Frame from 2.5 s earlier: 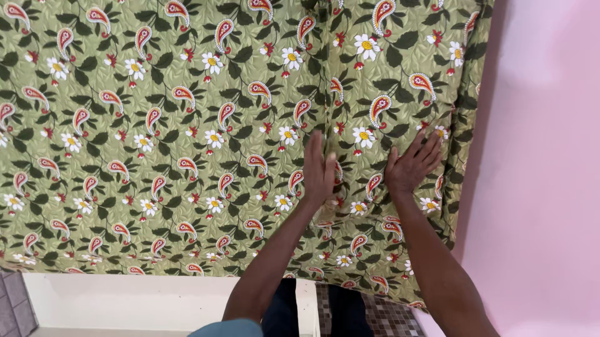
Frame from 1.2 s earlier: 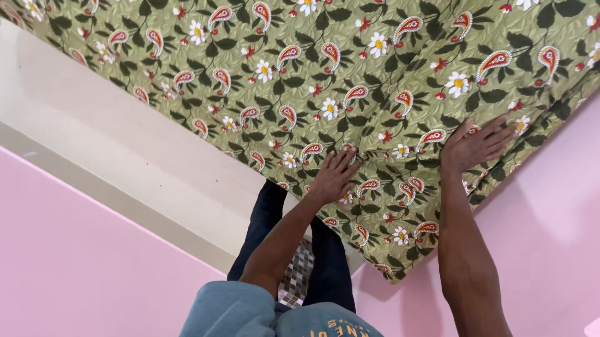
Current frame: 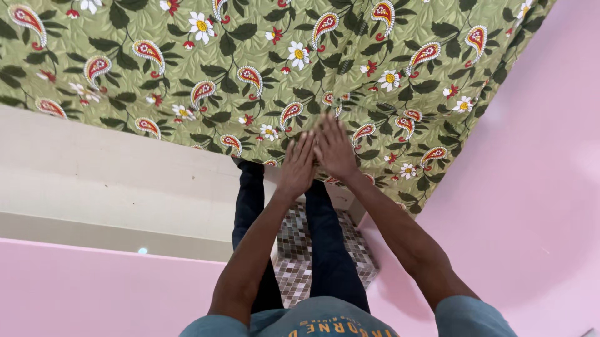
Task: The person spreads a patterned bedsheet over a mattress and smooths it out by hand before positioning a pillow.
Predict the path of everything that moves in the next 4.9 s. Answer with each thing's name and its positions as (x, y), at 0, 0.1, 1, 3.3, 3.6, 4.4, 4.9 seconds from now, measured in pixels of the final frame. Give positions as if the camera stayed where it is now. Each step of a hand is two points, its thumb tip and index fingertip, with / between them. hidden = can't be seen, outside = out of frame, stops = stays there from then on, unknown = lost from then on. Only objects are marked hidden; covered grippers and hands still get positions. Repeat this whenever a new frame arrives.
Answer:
green floral paisley bedsheet: (281, 66) (279, 64) (274, 52) outside outside outside outside
left hand: (314, 163)/(313, 138) (300, 185)/(305, 160) (282, 121)/(269, 90) (238, 33)/outside (235, 31)/outside outside outside
right hand: (314, 145)/(318, 121) (308, 171)/(309, 145) (411, 97)/(452, 88) outside (21, 49)/outside outside outside

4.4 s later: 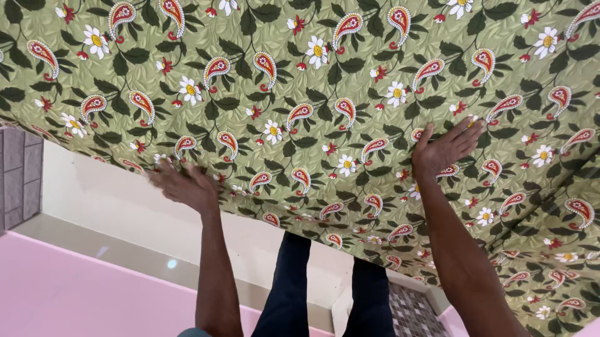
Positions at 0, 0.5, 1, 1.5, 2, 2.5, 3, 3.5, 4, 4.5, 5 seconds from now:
green floral paisley bedsheet: (337, 103) (335, 86) (350, 73) (337, 35) outside (295, 1) outside outside outside (175, 38) (171, 27)
left hand: (202, 161)/(167, 155) (276, 85)/(259, 52) (267, 57)/(228, 30) (266, 55)/(232, 27) (267, 58)/(235, 34) (269, 64)/(237, 38) (266, 62)/(242, 34) (51, 67)/outside (102, 150)/(78, 146) (215, 221)/(211, 194) (153, 274)/(142, 253)
right hand: (432, 125)/(473, 119) (431, 127)/(472, 120) (430, 132)/(470, 123) outside (205, 45)/(191, 4) outside outside (90, 118)/(86, 73) (196, 238)/(198, 214) (210, 242)/(209, 210) (281, 290)/(297, 280)

